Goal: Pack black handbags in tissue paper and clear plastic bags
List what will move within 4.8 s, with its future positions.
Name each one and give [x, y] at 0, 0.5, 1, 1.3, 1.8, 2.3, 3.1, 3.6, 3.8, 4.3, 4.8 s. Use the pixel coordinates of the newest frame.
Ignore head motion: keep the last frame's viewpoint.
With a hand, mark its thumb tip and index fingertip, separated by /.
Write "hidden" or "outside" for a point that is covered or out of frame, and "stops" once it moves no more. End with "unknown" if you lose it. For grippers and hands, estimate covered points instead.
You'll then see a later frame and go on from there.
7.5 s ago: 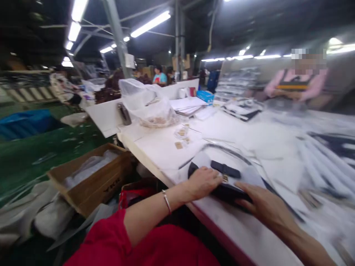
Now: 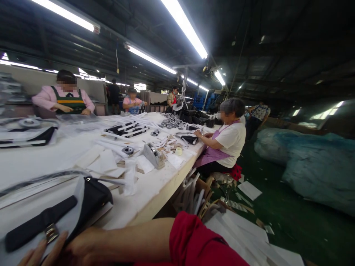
black handbag with tissue-covered flap: hidden [57, 223] [26, 243] [44, 236] [45, 227] [46, 227] [42, 231] [48, 228] [50, 225] [48, 228] [45, 229]

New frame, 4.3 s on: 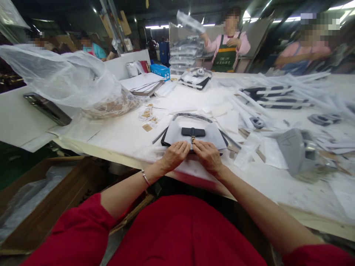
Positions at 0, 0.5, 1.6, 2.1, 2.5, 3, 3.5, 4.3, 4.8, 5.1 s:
white rectangular foam pad: hidden [231, 118] hidden [186, 136] [192, 141] [192, 140] [194, 140] [194, 140] [197, 130] [195, 130]
left hand: [186, 151]/[190, 145] [188, 162]/[193, 151] [186, 156]/[193, 147] [186, 157]/[193, 148] [184, 158]/[189, 153] [185, 151]/[191, 143] [185, 150]/[191, 144] [187, 148]/[191, 143] [190, 138]/[195, 135] [190, 141]/[197, 133]
right hand: [196, 150]/[191, 146] [195, 158]/[191, 151] unknown

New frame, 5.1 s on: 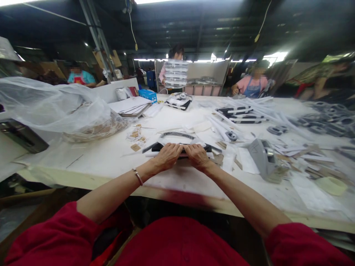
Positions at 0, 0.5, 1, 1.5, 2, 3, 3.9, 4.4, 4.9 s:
black handbag with tissue-covered flap: [180, 149] [181, 149] [175, 145] [169, 137] [167, 138] [166, 136] [172, 148] stops
white rectangular foam pad: [181, 146] [182, 146] [177, 141] [170, 129] [167, 129] hidden [172, 149] [175, 151] [174, 152]
translucent plastic wrapping strip: [229, 159] [229, 159] [229, 159] [228, 157] [231, 158] [182, 173] [177, 172] stops
left hand: [177, 157]/[183, 148] [182, 149]/[182, 144] [175, 148]/[178, 143] [165, 143]/[166, 133] [161, 143]/[159, 136] [158, 144]/[155, 137] [166, 155]/[171, 152] [170, 156]/[174, 154] [170, 157]/[173, 154]
right hand: [187, 153]/[184, 147] [183, 154]/[185, 148] [187, 150]/[185, 144] [228, 171]/[228, 169] [235, 155]/[237, 161] [194, 161]/[196, 154] [211, 137]/[210, 133] [181, 144]/[183, 140] [181, 138]/[184, 140]

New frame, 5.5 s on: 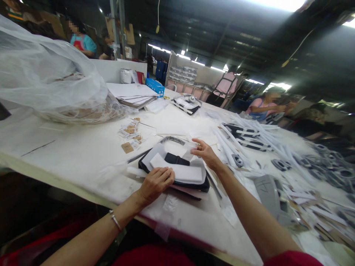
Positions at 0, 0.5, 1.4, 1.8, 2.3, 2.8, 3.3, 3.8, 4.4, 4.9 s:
translucent plastic wrapping strip: [171, 205] [170, 210] [177, 201] [180, 203] [180, 204] [179, 205] [179, 206] [178, 214] [178, 214] [178, 211]
left hand: [170, 177]/[175, 175] [171, 178]/[175, 175] [174, 191]/[175, 180] [184, 179]/[187, 174] [183, 189]/[188, 183] [183, 191]/[187, 182] [182, 190]/[186, 179] [180, 191]/[188, 182] [183, 187]/[186, 182] [177, 185]/[187, 181]
right hand: [192, 152]/[192, 140] [188, 189]/[180, 180] [183, 182]/[179, 178] [184, 181]/[180, 180] [184, 232]/[180, 231] [171, 226]/[161, 224] [177, 240]/[166, 238] [185, 190]/[185, 185] [182, 184]/[186, 182] [176, 231]/[168, 221]

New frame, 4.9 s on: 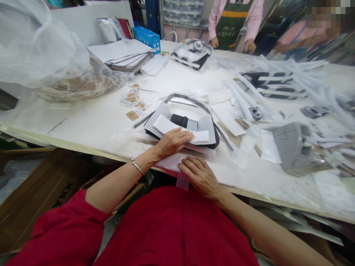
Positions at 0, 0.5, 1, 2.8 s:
translucent plastic wrapping strip: [186, 161] [192, 141] [191, 131] [197, 126]
left hand: [184, 142]/[194, 138] [185, 144]/[192, 142] [190, 142]/[190, 127] [191, 147]/[195, 140]
right hand: [187, 175]/[179, 169] [195, 143]/[188, 146] [192, 129]/[194, 134] [341, 153]/[339, 158]

